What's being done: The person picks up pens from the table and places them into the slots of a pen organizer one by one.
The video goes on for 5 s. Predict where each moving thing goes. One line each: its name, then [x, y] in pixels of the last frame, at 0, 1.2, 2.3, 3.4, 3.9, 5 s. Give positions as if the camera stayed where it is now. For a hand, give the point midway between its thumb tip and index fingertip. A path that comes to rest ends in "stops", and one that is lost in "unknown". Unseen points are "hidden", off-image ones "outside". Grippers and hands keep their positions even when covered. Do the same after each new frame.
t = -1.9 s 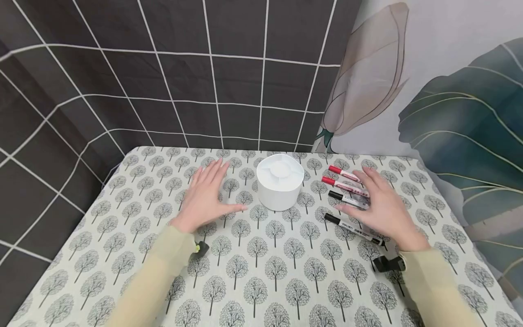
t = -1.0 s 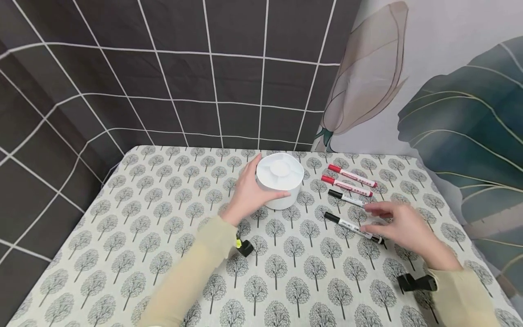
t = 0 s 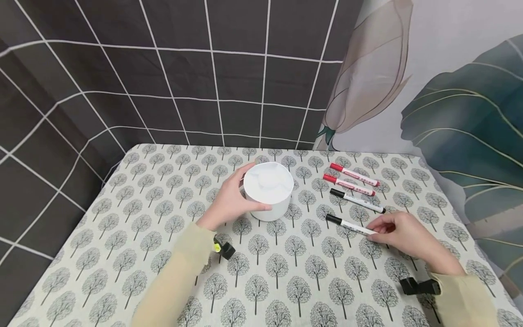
black-capped marker: [355, 228] [354, 173] [298, 175] [299, 193] stops
right hand: [372, 236] [379, 172] [305, 165] [372, 167] [384, 191] [376, 206]

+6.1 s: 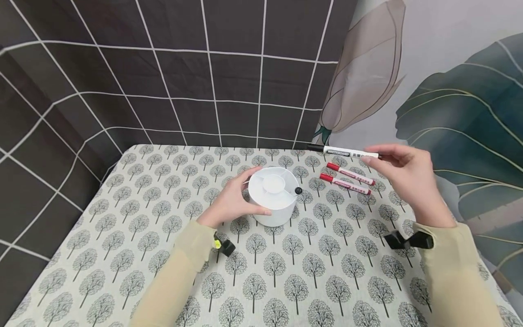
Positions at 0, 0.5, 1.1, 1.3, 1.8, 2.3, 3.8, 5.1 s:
black-capped marker: [345, 152] [317, 159] [293, 174] [264, 168] stops
red-capped marker: [345, 184] [345, 184] [345, 184] [345, 184] [345, 184] [345, 184] [346, 182] [339, 158]
right hand: [373, 155] [337, 150] [301, 163] [301, 163] [339, 166] [369, 176] [367, 189] [370, 153]

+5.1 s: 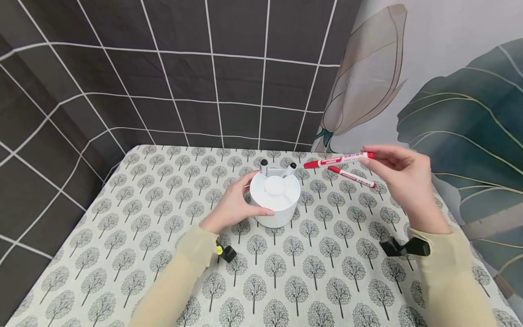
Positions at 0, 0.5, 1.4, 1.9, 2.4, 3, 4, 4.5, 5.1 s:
red-capped marker: [339, 160] [316, 168] [294, 183] [292, 195] stops
red-capped marker: [352, 176] [352, 176] [352, 176] [352, 176] [352, 176] [352, 176] [351, 175] [357, 168] [360, 146]
right hand: [371, 155] [340, 158] [305, 168] [332, 158] [368, 160] [380, 173] [369, 181] [374, 170] [379, 151]

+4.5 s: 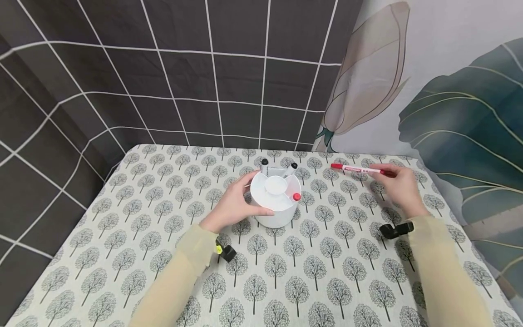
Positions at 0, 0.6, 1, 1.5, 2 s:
red-capped marker: [360, 170] [360, 151] [355, 146] [344, 156] [326, 167]
right hand: [376, 170] [380, 151] [376, 144] [362, 147] [338, 156]

